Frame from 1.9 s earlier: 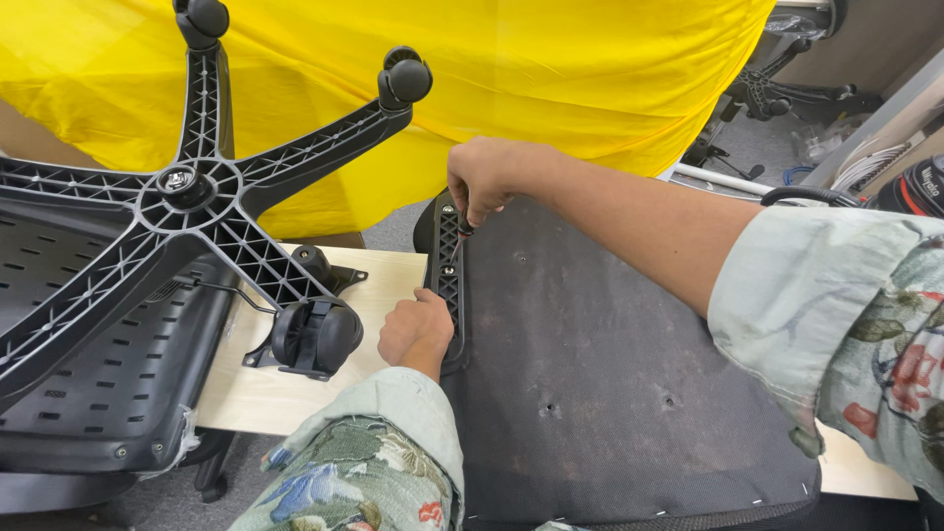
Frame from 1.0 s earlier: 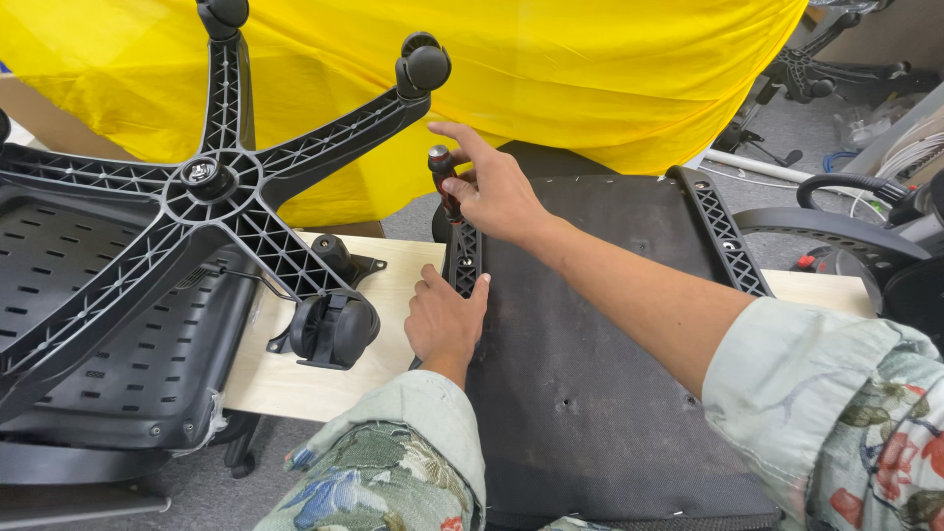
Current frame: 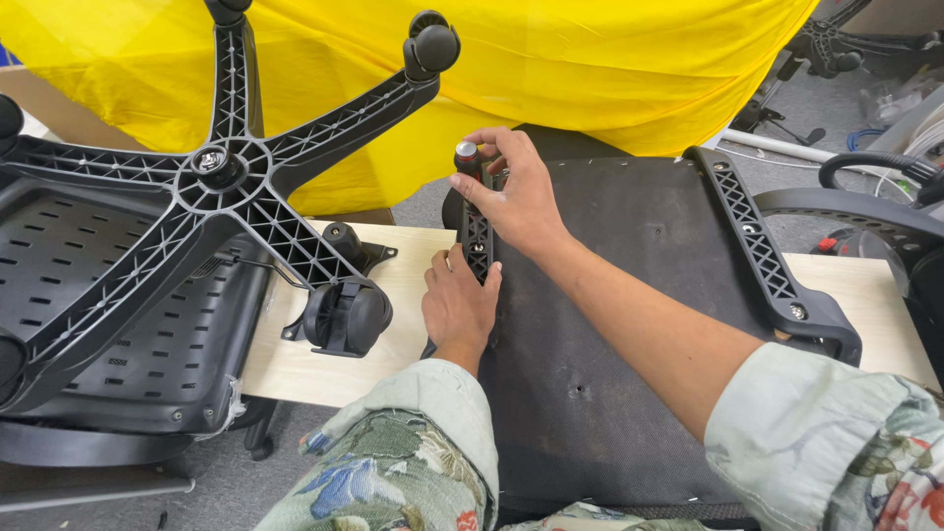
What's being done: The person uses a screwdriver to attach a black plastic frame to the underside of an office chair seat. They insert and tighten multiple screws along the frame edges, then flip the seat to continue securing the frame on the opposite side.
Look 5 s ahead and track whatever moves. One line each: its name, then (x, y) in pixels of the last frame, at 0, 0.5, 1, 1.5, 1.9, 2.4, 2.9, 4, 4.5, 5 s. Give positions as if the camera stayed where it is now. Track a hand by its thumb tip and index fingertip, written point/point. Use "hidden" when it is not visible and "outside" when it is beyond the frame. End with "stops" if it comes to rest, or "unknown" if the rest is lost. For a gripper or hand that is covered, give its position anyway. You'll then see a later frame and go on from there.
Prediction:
red and black screwdriver: (469, 170) (478, 168) (469, 186) (453, 188) (456, 180) (465, 177) (486, 177) (504, 182) (497, 177) (505, 176)
left hand: (497, 268)/(454, 251) (498, 269)/(466, 243) stops
right hand: (455, 182)/(472, 140) (468, 181)/(482, 141) (460, 219)/(476, 187) (460, 216)/(469, 200) (467, 206)/(466, 197) (476, 193)/(469, 196) (475, 204)/(478, 192) (478, 207)/(494, 179) (479, 208)/(494, 176) (492, 208)/(503, 176)

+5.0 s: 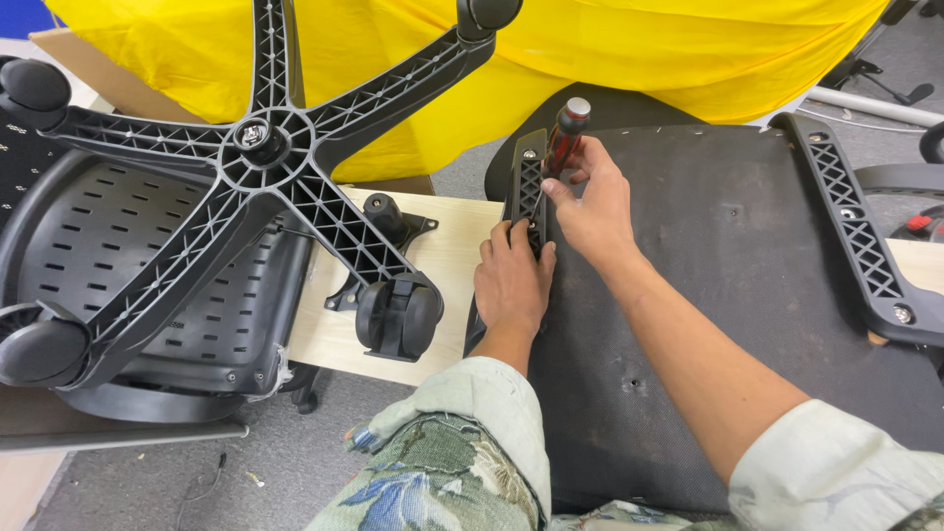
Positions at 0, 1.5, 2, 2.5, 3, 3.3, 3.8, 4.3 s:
red and black screwdriver: (562, 148) (527, 147) (521, 148) (532, 145) (539, 146) (565, 146) (549, 154) (544, 165)
right hand: (546, 184)/(559, 147) (509, 186)/(520, 152) (512, 182)/(516, 153) (525, 179)/(530, 148) (526, 175)/(533, 149) (542, 176)/(549, 150) (535, 188)/(548, 154) (519, 192)/(538, 163)

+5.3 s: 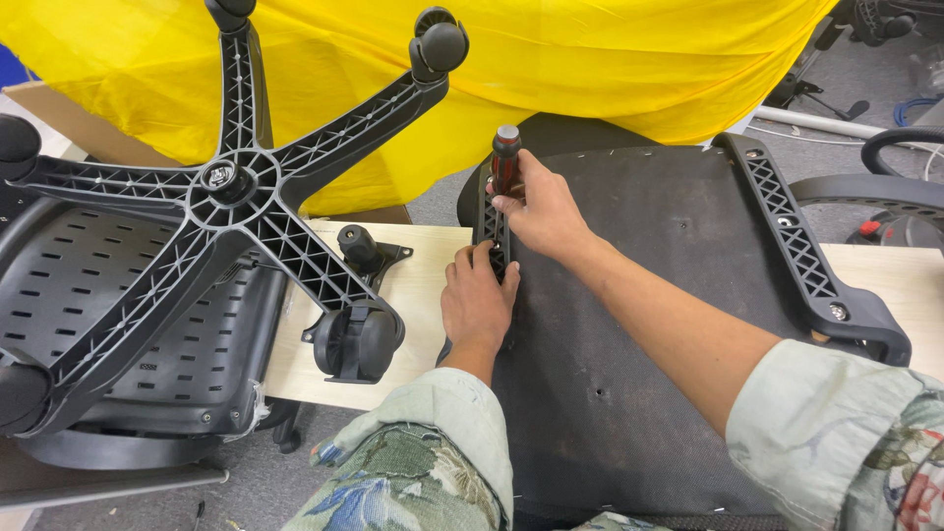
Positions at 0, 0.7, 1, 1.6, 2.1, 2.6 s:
red and black screwdriver: (504, 174) (637, 257) (644, 265) (655, 278) (724, 286) (917, 365)
left hand: (516, 267)/(484, 243) (502, 244)/(477, 247) (491, 247)/(478, 247) (500, 236)/(487, 237) (694, 273)/(689, 262) (802, 325)/(773, 255)
right hand: (498, 202)/(500, 174) (627, 250)/(631, 253) (633, 261)/(633, 263) (631, 261)/(637, 267) (696, 255)/(684, 259) (887, 329)/(882, 333)

